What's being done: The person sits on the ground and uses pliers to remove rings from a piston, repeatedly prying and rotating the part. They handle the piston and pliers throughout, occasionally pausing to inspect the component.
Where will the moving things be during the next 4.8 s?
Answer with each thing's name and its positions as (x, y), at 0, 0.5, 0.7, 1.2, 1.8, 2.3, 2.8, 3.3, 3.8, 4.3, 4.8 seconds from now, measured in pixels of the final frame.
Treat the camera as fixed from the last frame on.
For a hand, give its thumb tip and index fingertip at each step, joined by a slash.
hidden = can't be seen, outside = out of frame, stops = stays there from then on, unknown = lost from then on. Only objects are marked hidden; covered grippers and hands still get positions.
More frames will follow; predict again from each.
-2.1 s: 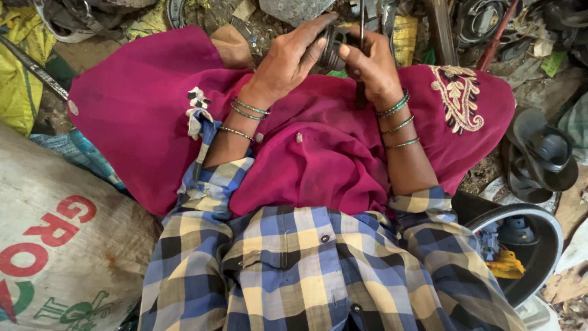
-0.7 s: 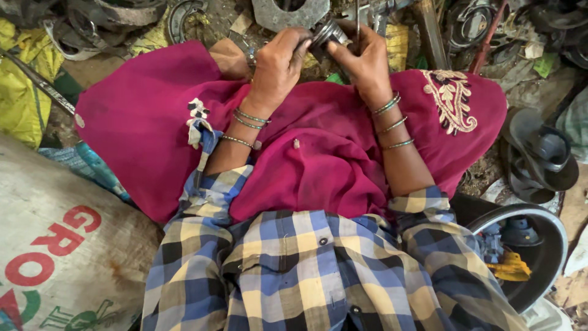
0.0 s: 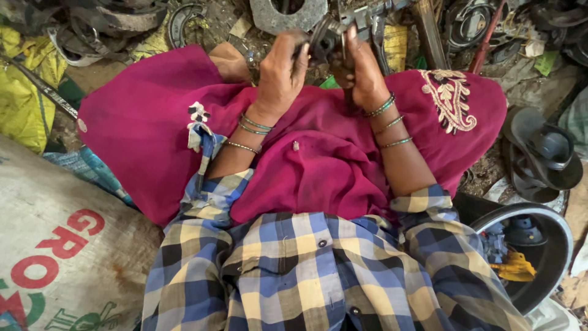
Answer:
grooved metal piston: (322, 43) (330, 38) (328, 38) (325, 42) (329, 42) (325, 47) (321, 47) (323, 37) (327, 32) (325, 41) (327, 33)
left hand: (305, 47)/(302, 40) (317, 51)/(311, 38) (313, 47)/(310, 38) (303, 47)/(302, 40) (310, 48)/(308, 41) (309, 50)/(310, 40) (301, 44)/(300, 40) (304, 48)/(301, 41) (315, 51)/(306, 35) (303, 41)/(295, 39) (310, 44)/(302, 40)
right hand: (356, 30)/(342, 60) (348, 32)/(341, 53) (340, 41)/(335, 51) (327, 51)/(326, 32) (329, 50)/(326, 32) (323, 60)/(327, 33) (316, 63)/(321, 37) (320, 55)/(325, 31) (334, 43)/(331, 44) (330, 49)/(325, 44) (338, 38)/(336, 50)

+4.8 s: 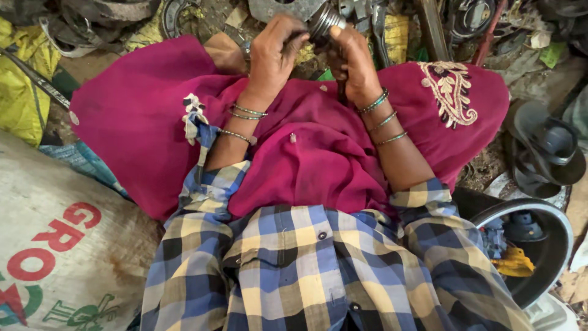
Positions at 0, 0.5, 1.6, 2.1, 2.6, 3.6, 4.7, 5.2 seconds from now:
grooved metal piston: (325, 23) (321, 30) (298, 47) (341, 12) (336, 13) (321, 31) (288, 7) (279, 8)
long thin metal prying tool: (342, 53) (344, 41) (312, 58) (364, 35) (360, 31) (344, 50) (373, 22) (370, 26)
left hand: (308, 34)/(300, 31) (301, 37)/(298, 33) (282, 25)/(279, 29) outside outside (329, 55)/(317, 0) (278, 1)/outside (289, 4)/(283, 3)
right hand: (337, 29)/(335, 41) (317, 49)/(329, 13) (316, 64)/(303, 34) (351, 14)/(348, 22) (353, 13)/(348, 33) (342, 23)/(332, 41) (363, 16)/outside (358, 22)/outside

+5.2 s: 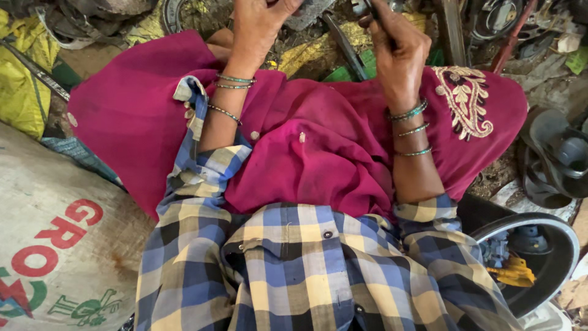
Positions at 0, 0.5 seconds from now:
long thin metal prying tool: (384, 26) (378, 43)
right hand: (371, 21)/outside (360, 36)/(356, 11)

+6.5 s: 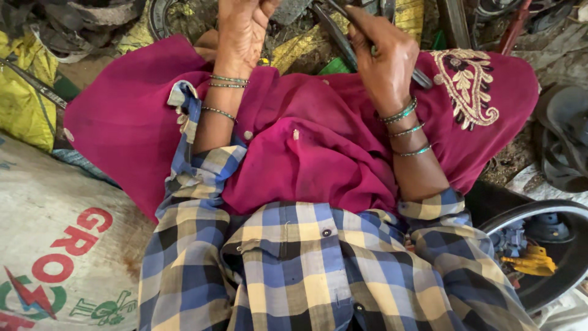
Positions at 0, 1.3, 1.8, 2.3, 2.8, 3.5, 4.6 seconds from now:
grooved metal piston: hidden hidden hidden (320, 21) (316, 13) (323, 36) (318, 15)
long thin metal prying tool: (377, 43) (384, 53) (392, 35) (377, 21) (381, 15) (376, 17) (352, 25)
right hand: (353, 28)/(352, 8) (354, 31)/(350, 9) (365, 6)/outside (341, 11)/(347, 10) outside/(362, 6) (360, 1)/(366, 4) (336, 6)/(329, 11)

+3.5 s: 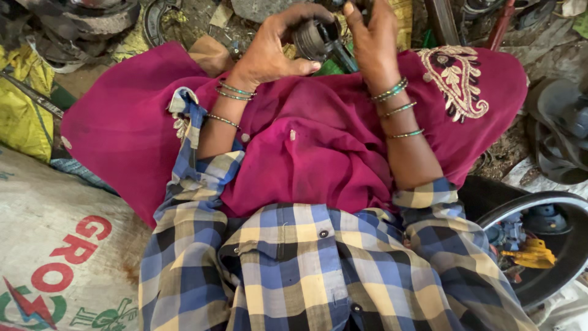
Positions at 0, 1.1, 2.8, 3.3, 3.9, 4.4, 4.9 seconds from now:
grooved metal piston: (315, 39) (309, 18) (358, 22) outside outside (318, 15) outside
long thin metal prying tool: (367, 18) (344, 27) (365, 46) (368, 17) (358, 21) (349, 33) (361, 34)
left hand: (317, 67)/(327, 20) (312, 46)/outside unknown
right hand: (350, 4)/(356, 7) (327, 9)/(321, 14) outside outside/(364, 3) outside/(346, 10) outside/(341, 27) outside

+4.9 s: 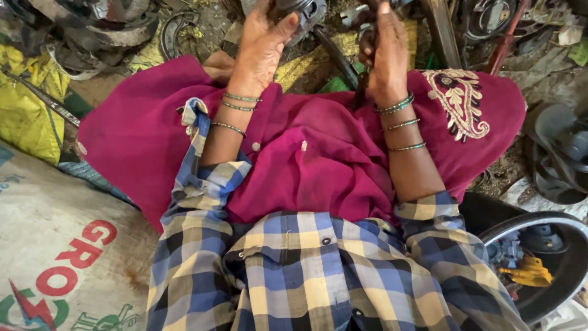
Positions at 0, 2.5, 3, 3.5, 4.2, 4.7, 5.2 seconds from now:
grooved metal piston: (301, 11) (294, 28) (297, 27) (295, 28) (297, 26) (290, 23) (294, 26)
long thin metal prying tool: (367, 53) (360, 65) (372, 67) (368, 66) (374, 64) (369, 72) (373, 67)
left hand: (291, 23)/outside (290, 18)/(279, 10) (290, 20)/(281, 8) (289, 21)/(280, 6) (279, 22)/(287, 7) (277, 24)/(269, 8) (282, 27)/(274, 7)
right hand: (387, 4)/(372, 15) (333, 48)/(335, 33) (346, 40)/(345, 19) (343, 43)/(344, 26) (347, 36)/(347, 18) (335, 51)/(335, 35) (343, 44)/(344, 27)

